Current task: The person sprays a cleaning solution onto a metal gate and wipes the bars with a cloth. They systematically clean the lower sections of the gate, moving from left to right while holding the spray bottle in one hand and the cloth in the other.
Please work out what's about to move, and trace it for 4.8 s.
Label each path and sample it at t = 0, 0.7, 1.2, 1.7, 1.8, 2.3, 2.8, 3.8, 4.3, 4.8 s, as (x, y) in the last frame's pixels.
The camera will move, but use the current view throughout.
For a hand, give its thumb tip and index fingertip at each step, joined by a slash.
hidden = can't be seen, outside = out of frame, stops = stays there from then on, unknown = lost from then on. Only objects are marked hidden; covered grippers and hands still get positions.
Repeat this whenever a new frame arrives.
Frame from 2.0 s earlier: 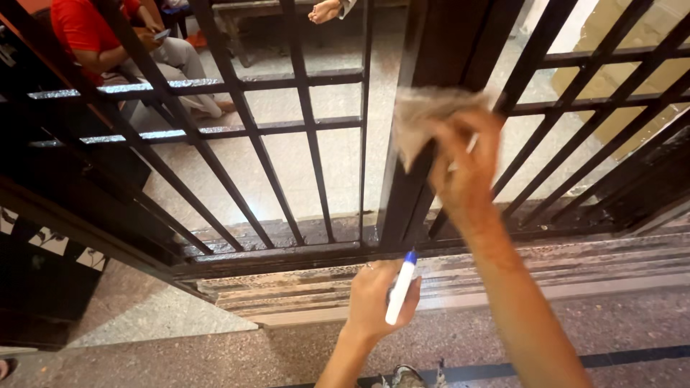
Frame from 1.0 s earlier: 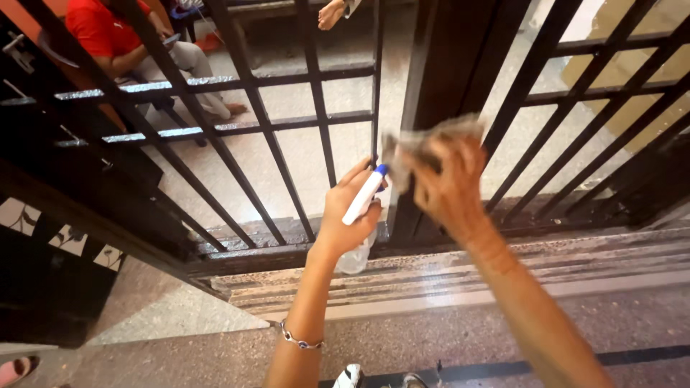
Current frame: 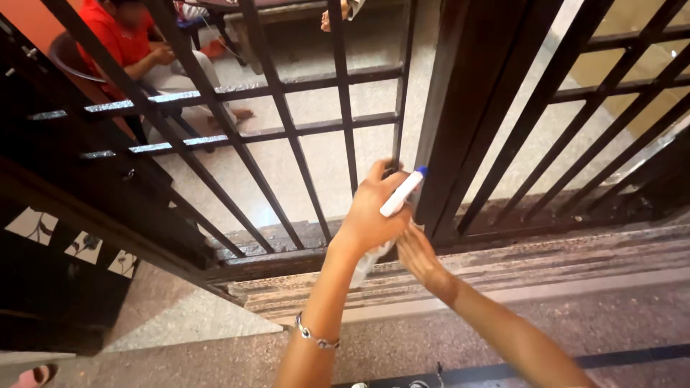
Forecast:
beige cleaning cloth: (413, 232) (418, 245) stops
left hand: (402, 208)/(416, 189) (405, 202)/(416, 177) stops
right hand: (405, 246)/(401, 229) (401, 257)/(399, 237) (395, 253)/(391, 237) (393, 247)/(389, 237) (397, 258)/(396, 237) (397, 261)/(393, 237) (397, 254)/(391, 239) (399, 254)/(391, 241) (396, 254)/(390, 234) (396, 247)/(389, 235)

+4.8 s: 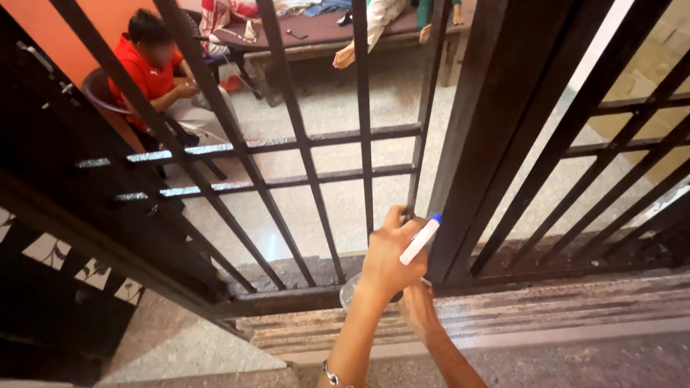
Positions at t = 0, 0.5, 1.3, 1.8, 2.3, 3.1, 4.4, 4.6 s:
spray bottle with white and blue nozzle: (409, 252) (406, 249) (406, 250) (404, 247) (404, 247) (404, 245) (384, 239) (382, 236)
beige cleaning cloth: (425, 283) (424, 283) (466, 225) (469, 209) (471, 210) (487, 152) (433, 234) (417, 267)
left hand: (415, 242)/(430, 220) (411, 241)/(426, 220) (414, 238)/(429, 222) (412, 240)/(425, 219) (410, 241)/(425, 219) (412, 240)/(424, 221) (393, 238)/(407, 217) (391, 236)/(404, 215)
right hand: (405, 282)/(398, 269) (406, 286)/(399, 273) (431, 253)/(441, 227) (453, 224)/(447, 213) (458, 218)/(451, 215) (471, 180)/(473, 169) (426, 247)/(413, 242) (422, 283)/(411, 274)

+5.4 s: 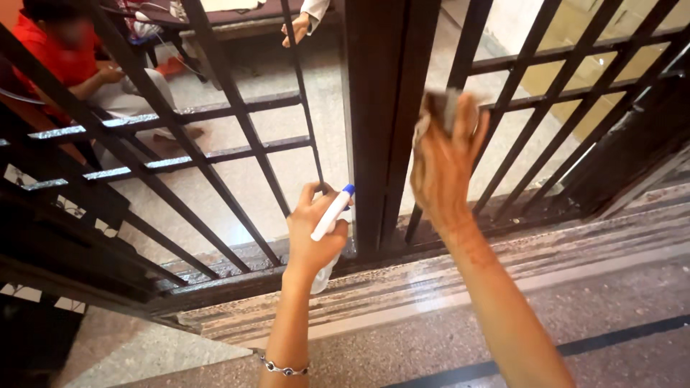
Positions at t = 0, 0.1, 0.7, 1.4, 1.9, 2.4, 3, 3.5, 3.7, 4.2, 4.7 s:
spray bottle with white and blue nozzle: (329, 224) (329, 224) (386, 251) (394, 239) (387, 236) (388, 241) (390, 242) (388, 240) (387, 247) (385, 241) (389, 241)
beige cleaning cloth: (442, 113) (437, 150) (398, 241) (383, 236) (392, 238) (396, 250) (403, 246) (402, 250) (399, 262) (399, 255) (414, 182)
left hand: (337, 222)/(347, 199) (335, 222)/(347, 199) (390, 233)/(380, 212) (397, 226)/(396, 204) (391, 221)/(391, 201) (392, 227)/(388, 208) (397, 226)/(393, 210) (393, 227)/(392, 208) (392, 233)/(389, 212) (386, 228)/(385, 208) (386, 225)/(382, 206)
right hand: (423, 135)/(416, 120) (414, 173)/(413, 150) (370, 262)/(371, 238) (384, 271)/(381, 257) (388, 258)/(385, 238) (384, 266)/(379, 243) (368, 268)/(376, 233) (365, 264)/(369, 235) (375, 263)/(380, 236) (404, 269)/(397, 256) (414, 220)/(412, 182)

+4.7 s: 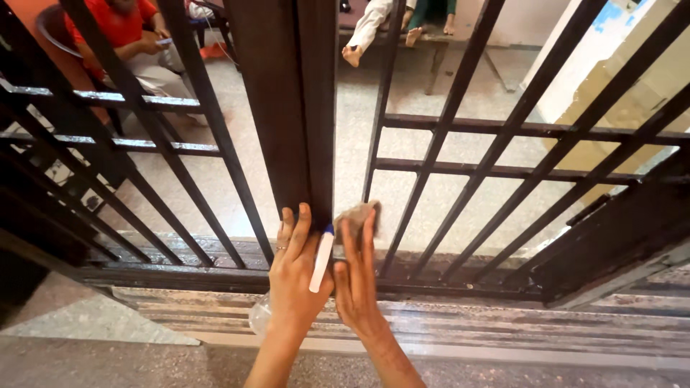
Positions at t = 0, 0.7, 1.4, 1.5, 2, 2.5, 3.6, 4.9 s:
beige cleaning cloth: (356, 219) (342, 251) (340, 221) (338, 243) (349, 217) (345, 220) (364, 267) (362, 266)
left hand: (317, 255)/(320, 235) (308, 253)/(313, 235) (306, 253)/(310, 238) (305, 253)/(310, 237) (304, 254)/(306, 242) (308, 250)/(310, 236) stops
right hand: (345, 258)/(355, 219) (347, 262)/(347, 239) (344, 226)/(345, 211) (341, 248)/(344, 230) (353, 241)/(360, 211) (347, 219)/(349, 203) (349, 278)/(354, 255) (361, 305)/(359, 273)

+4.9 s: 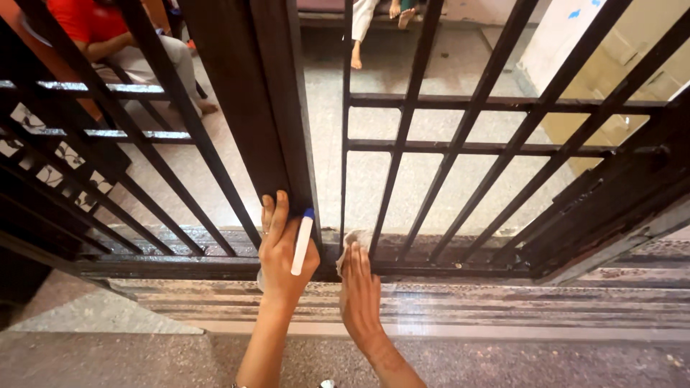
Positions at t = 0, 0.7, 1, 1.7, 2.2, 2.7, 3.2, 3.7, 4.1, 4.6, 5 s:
spray bottle with white and blue nozzle: (300, 249) (334, 258) (340, 243) (341, 243) (340, 237) (331, 241) stops
beige cleaning cloth: (354, 246) (356, 241) (360, 239) (363, 239) (373, 288) (364, 220) (358, 207) (357, 249) (362, 177) (358, 244) (368, 187)
left hand: (298, 231)/(300, 220) (342, 247)/(337, 226) (347, 241)/(349, 214) (353, 242)/(353, 216) (342, 234)/(353, 211) (343, 234)/(350, 214) (337, 238)/(347, 223) stops
right hand: (354, 283)/(351, 252) (344, 275)/(347, 243) (344, 274)/(349, 246) (347, 265)/(347, 243) (382, 296)/(378, 281) (370, 234)/(372, 195) (372, 210)/(359, 214) (368, 245)/(358, 238) (381, 171)/(372, 161) (373, 240)/(364, 234) (382, 168)/(371, 167)

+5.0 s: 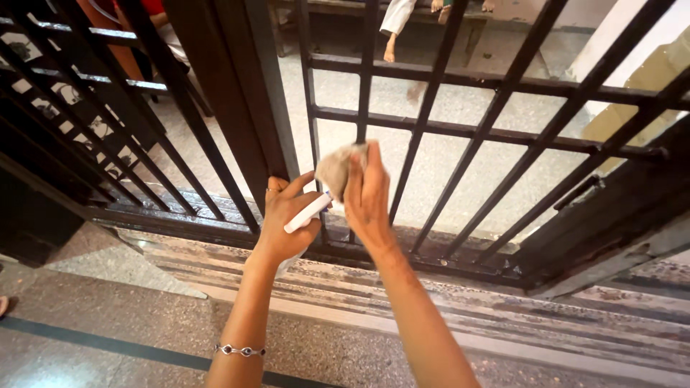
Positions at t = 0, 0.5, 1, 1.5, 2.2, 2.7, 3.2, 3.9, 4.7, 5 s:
spray bottle with white and blue nozzle: (305, 218) (305, 218) (343, 204) (340, 210) (335, 222) (316, 222) (354, 222) (361, 224) stops
beige cleaning cloth: (342, 169) (341, 231) (444, 161) (392, 222) (407, 165) (385, 210) (409, 173) (388, 233) (429, 234) (449, 187)
left hand: (310, 220)/(327, 203) (310, 221)/(325, 208) (350, 200)/(349, 176) (346, 197)/(349, 178) (343, 207)/(346, 182) (327, 219)/(328, 196) (363, 221)/(371, 200) (372, 213)/(379, 195) (374, 218)/(384, 200) (369, 219)/(380, 202)
right hand: (354, 151)/(349, 151) (360, 233)/(354, 227) (429, 193)/(449, 173) (387, 231)/(398, 213) (400, 161)/(409, 153) (381, 212)/(390, 204) (403, 186)/(406, 173) (395, 238)/(386, 228) (428, 229)/(416, 231) (447, 195)/(442, 192)

